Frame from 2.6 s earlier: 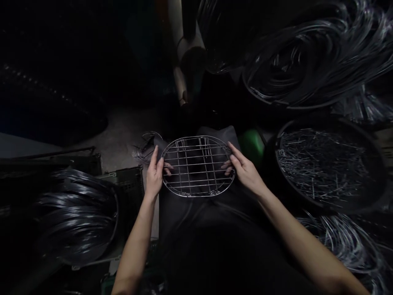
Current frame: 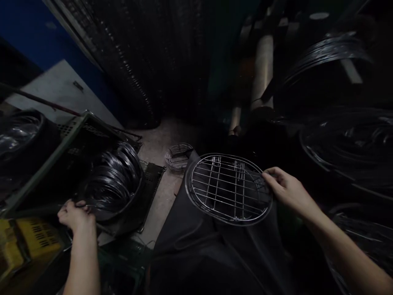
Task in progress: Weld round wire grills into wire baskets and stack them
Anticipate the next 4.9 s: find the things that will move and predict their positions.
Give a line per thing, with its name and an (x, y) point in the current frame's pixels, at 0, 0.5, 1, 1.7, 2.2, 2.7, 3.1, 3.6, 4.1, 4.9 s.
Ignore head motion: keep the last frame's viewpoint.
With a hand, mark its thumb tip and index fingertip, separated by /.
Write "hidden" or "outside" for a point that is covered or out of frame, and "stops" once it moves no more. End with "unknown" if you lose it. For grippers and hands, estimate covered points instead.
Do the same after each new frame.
oval wire basket frame: (230, 190) (229, 188) (226, 186) (226, 188) (228, 189) (229, 186) (229, 186) (230, 186) (219, 182) (217, 180)
oval wire grill with long bars: (231, 187) (229, 186) (226, 184) (227, 186) (229, 187) (229, 185) (229, 184) (231, 184) (221, 182) (216, 184)
oval wire ring: (127, 178) (156, 155) (228, 185) (226, 186) (228, 188) (229, 185) (229, 185) (231, 185) (220, 181) (217, 180)
left hand: (74, 196)/(75, 198) (119, 161)/(121, 155) (204, 156)/(206, 156) (195, 171)/(197, 163) (196, 170)/(197, 164) (191, 168)/(191, 161) (198, 168)/(198, 160) (198, 167)/(197, 160) (221, 153)/(223, 139) (215, 167)/(226, 138)
right hand: (267, 173)/(267, 178) (275, 174)/(267, 168) (262, 181)/(263, 171) (259, 188)/(259, 181) (260, 188)/(259, 184) (268, 189)/(264, 184) (264, 188)/(263, 181) (260, 190)/(259, 180) outside/(389, 247) (333, 227)/(329, 226)

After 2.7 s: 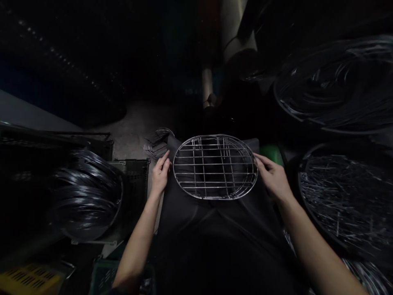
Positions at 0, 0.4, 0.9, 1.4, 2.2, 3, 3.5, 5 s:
oval wire basket frame: (215, 168) (214, 168) (216, 167) (204, 167) (201, 167) (218, 148) (218, 143) (214, 120)
oval wire grill with long bars: (215, 166) (214, 166) (216, 165) (205, 166) (201, 171) hidden hidden hidden
oval wire ring: (215, 167) (214, 167) (216, 166) (205, 166) (201, 166) hidden hidden hidden
short wire pieces: hidden hidden hidden hidden (304, 170) (220, 163) (211, 148) (210, 113)
left hand: (171, 160)/(169, 151) (178, 158)/(176, 148) (178, 157)/(176, 149) (198, 135)/(197, 117) (195, 155)/(200, 116) (204, 167)/(201, 143) (202, 160)/(203, 135) (198, 134)/(202, 99)
right hand: (252, 159)/(247, 154) (249, 160)/(246, 152) (245, 162)/(242, 152) (353, 178)/(344, 174) (305, 172)/(302, 171) (225, 165)/(223, 166) (217, 160)/(210, 154) (217, 123)/(211, 117)

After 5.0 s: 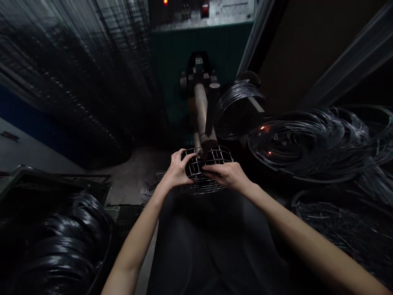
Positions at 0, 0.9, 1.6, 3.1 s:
oval wire basket frame: (206, 170) (205, 162) (201, 178) (212, 174)
left hand: (194, 181)/(196, 155) (191, 173)/(183, 144) (192, 195)/(184, 168) (203, 190)/(199, 166)
right hand: (207, 172)/(203, 167) (231, 161)/(226, 161) (231, 204)/(225, 193) (217, 185)/(205, 179)

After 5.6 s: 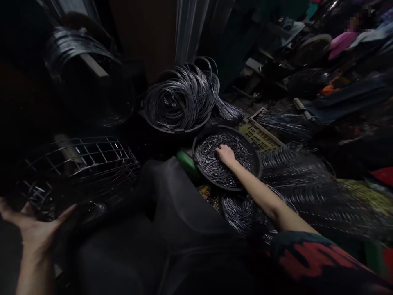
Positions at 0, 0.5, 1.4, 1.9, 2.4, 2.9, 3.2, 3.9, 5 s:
oval wire basket frame: hidden hidden (97, 210) (93, 212) (85, 206) (83, 206) (85, 207) (71, 200) (78, 212)
short wire pieces: hidden hidden (127, 213) (94, 215) (83, 206) (77, 203) (78, 195) hidden hidden
right hand: (218, 153)/(216, 152) (226, 148)/(225, 146) (137, 216)/(137, 209) (112, 220)/(100, 224) (100, 211)/(90, 215) (92, 208)/(86, 210) (92, 199)/(83, 198) (76, 178)/(79, 177) (128, 222)/(125, 208)

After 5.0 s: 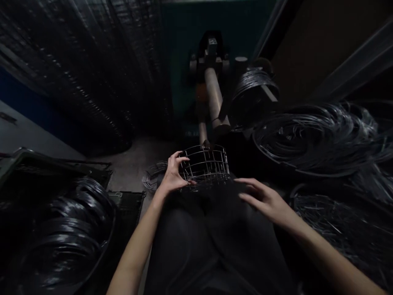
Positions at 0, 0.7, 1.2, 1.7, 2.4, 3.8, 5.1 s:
oval wire basket frame: (204, 166) (209, 171) (210, 168) (210, 166) (208, 164) (202, 158) hidden
left hand: (196, 183)/(189, 160) (206, 185)/(207, 160) (206, 184)/(207, 159) (205, 178)/(206, 153) (206, 175)/(205, 147) (190, 168)/(175, 144) unknown
right hand: (241, 196)/(233, 186) (217, 181)/(211, 173) (219, 180)/(211, 173) (218, 174)/(212, 169) (216, 165)/(210, 162) unknown

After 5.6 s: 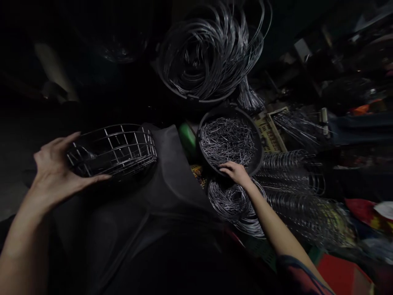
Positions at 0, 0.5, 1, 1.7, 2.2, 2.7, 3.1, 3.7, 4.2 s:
oval wire basket frame: (112, 153) (112, 157) (113, 160) (74, 143) (65, 128) (63, 134) (51, 124) (45, 115) (38, 134)
short wire pieces: hidden (209, 160) (166, 172) (66, 150) (52, 131) (50, 129) (53, 113) hidden hidden
right hand: (221, 168)/(219, 167) (211, 161)/(211, 161) (162, 172)/(165, 167) (83, 163)/(75, 159) (72, 147)/(60, 143) (69, 143)/(56, 136) (68, 122)/(65, 119) (101, 124)/(109, 131) (157, 161)/(159, 160)

